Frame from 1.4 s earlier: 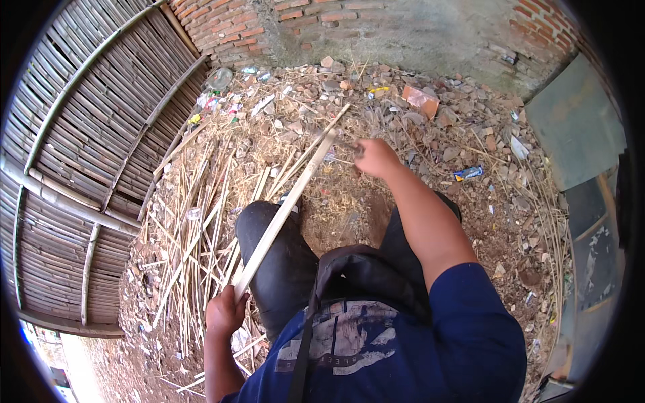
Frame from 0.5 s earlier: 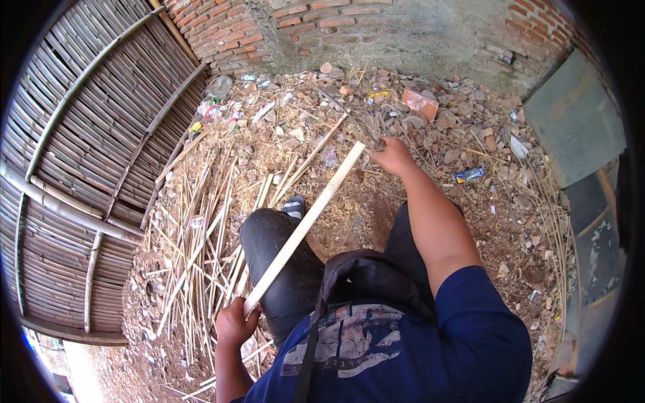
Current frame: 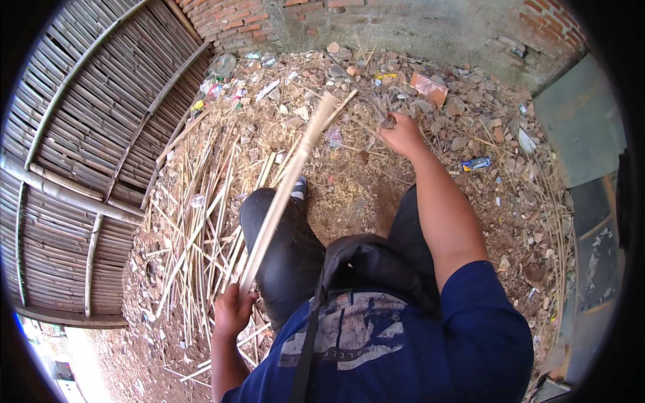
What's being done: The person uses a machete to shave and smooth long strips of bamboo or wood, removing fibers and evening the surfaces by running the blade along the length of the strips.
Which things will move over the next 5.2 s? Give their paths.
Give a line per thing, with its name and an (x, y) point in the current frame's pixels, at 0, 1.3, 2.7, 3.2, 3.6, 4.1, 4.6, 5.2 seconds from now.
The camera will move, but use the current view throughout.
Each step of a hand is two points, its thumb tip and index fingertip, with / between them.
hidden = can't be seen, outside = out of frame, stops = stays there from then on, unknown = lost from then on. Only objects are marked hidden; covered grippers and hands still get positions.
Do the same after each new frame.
long flat bamboo strip: (285, 191) (293, 188) (301, 193) (303, 192) (303, 191) (303, 189) (300, 189) (292, 192)
machete with dark blade: (371, 101) (293, 170) (299, 178) (330, 137) (338, 143) (341, 118) (339, 109) (347, 119)
left hand: (253, 294)/(244, 297) (255, 281)/(254, 286) (264, 279)/(251, 286) (265, 274)/(250, 282) (263, 273)/(248, 280) (266, 269)/(250, 276) (265, 268)/(252, 276) (260, 269)/(251, 279)
right hand: (379, 130)/(386, 117) (346, 171)/(344, 163) (349, 175)/(350, 165) (355, 164)/(355, 163) (356, 171)/(352, 164) (368, 160)/(365, 150) (367, 153)/(368, 144) (367, 154)/(368, 145)

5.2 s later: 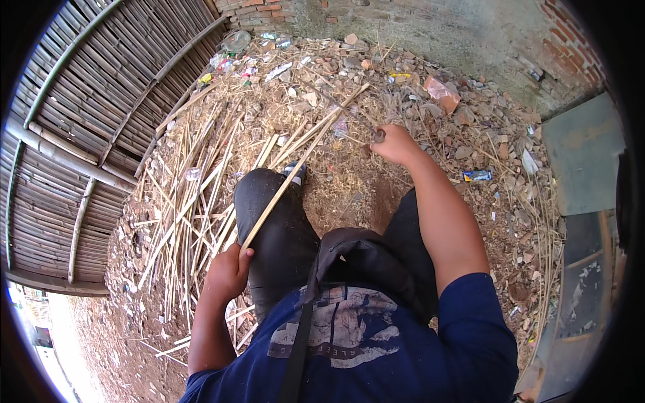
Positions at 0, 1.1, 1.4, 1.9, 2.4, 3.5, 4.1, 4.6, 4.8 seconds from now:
long flat bamboo strip: (292, 174) (306, 170) (307, 162) (303, 173) (303, 155) (300, 163) (295, 156) (294, 160) (296, 169)
machete with dark blade: (358, 109) (303, 158) (333, 115) (358, 100) (299, 145) (285, 170) (299, 144) (287, 156) (344, 107)
left hand: (250, 250)/(239, 259) (253, 244)/(238, 251) (254, 242)/(238, 249) (249, 242)/(233, 249) (242, 236)/(241, 257) (252, 239)/(246, 254) stops
right hand: (373, 147)/(375, 137) (365, 160)/(363, 155) (372, 152)/(373, 150) (383, 137)/(386, 127) (350, 166)/(356, 156) (345, 164)/(344, 154) (348, 166)/(348, 156) (342, 168)/(343, 160) (363, 143)/(366, 140)

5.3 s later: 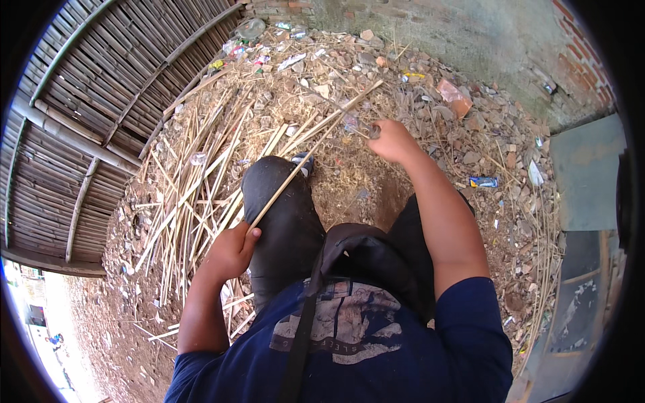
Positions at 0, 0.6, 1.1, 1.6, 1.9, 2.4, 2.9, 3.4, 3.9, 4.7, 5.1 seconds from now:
long flat bamboo strip: (305, 159) (308, 161) (312, 161) (309, 158) (312, 156) (307, 161) (296, 152) (294, 169) (299, 168) stops
machete with dark blade: (343, 109) (312, 145) (383, 108) (349, 107) (360, 104) (366, 95) (344, 103) (337, 117) (345, 109) (331, 131) (333, 124)
left hand: (258, 230)/(248, 240) (254, 229)/(245, 241) (256, 230)/(243, 239) (247, 231)/(240, 247) (252, 232)/(243, 242) (241, 235)/(236, 253) (239, 237)/(244, 252) (244, 256)/(228, 253) (250, 253)/(234, 255) (255, 252)/(239, 251) (254, 254)/(237, 245)
right hand: (371, 143)/(371, 134) (366, 157)/(367, 149) (391, 138)/(394, 135) (382, 148)/(384, 144) (389, 148)/(389, 135) (395, 137)/(398, 131) (380, 141)/(383, 133) (375, 146)/(381, 140) (373, 143)/(377, 136) (369, 156)/(376, 149) (372, 152)/(380, 145)

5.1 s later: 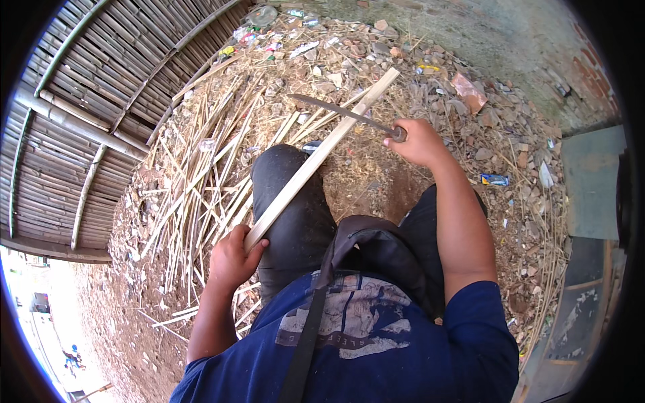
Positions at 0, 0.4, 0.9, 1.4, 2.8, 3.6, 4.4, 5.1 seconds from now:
long flat bamboo strip: (317, 158) (320, 177) (319, 172) (299, 20) (301, 88) (295, 178) (286, 132) (312, 138)
machete with dark blade: (349, 114) (347, 118) (348, 111) (419, 72) (398, 69) (410, 73) (398, 98) (300, 156)
left hand: (262, 244)/(246, 234) (254, 257)/(234, 248) (253, 260)/(238, 260) (274, 161)/(285, 157) (250, 110)/(233, 74) (208, 210)/(203, 213) (231, 230)/(228, 226) (256, 230)/(249, 229)
right hand: (387, 144)/(395, 138) (384, 146)/(395, 138) (380, 146)/(391, 136) (383, 109)/(384, 113) (399, 135)/(403, 125) (420, 142)/(420, 131) (397, 121)/(406, 115) (352, 168)/(359, 160)

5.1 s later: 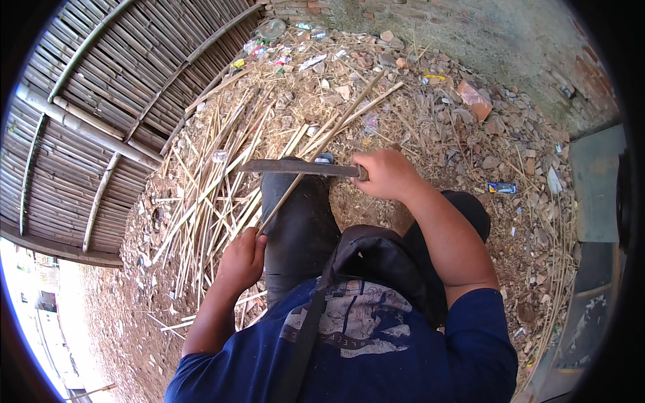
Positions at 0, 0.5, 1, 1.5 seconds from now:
long flat bamboo strip: (317, 151) (330, 159) (328, 162) (334, 159)
machete with dark blade: (305, 168) (346, 121) (342, 149) (320, 157)
left hand: (263, 238)/(257, 237) (277, 229)/(267, 232) stops
right hand: (356, 180)/(362, 171) (373, 160)/(376, 152) (372, 174)/(374, 163) (374, 170)/(374, 159)

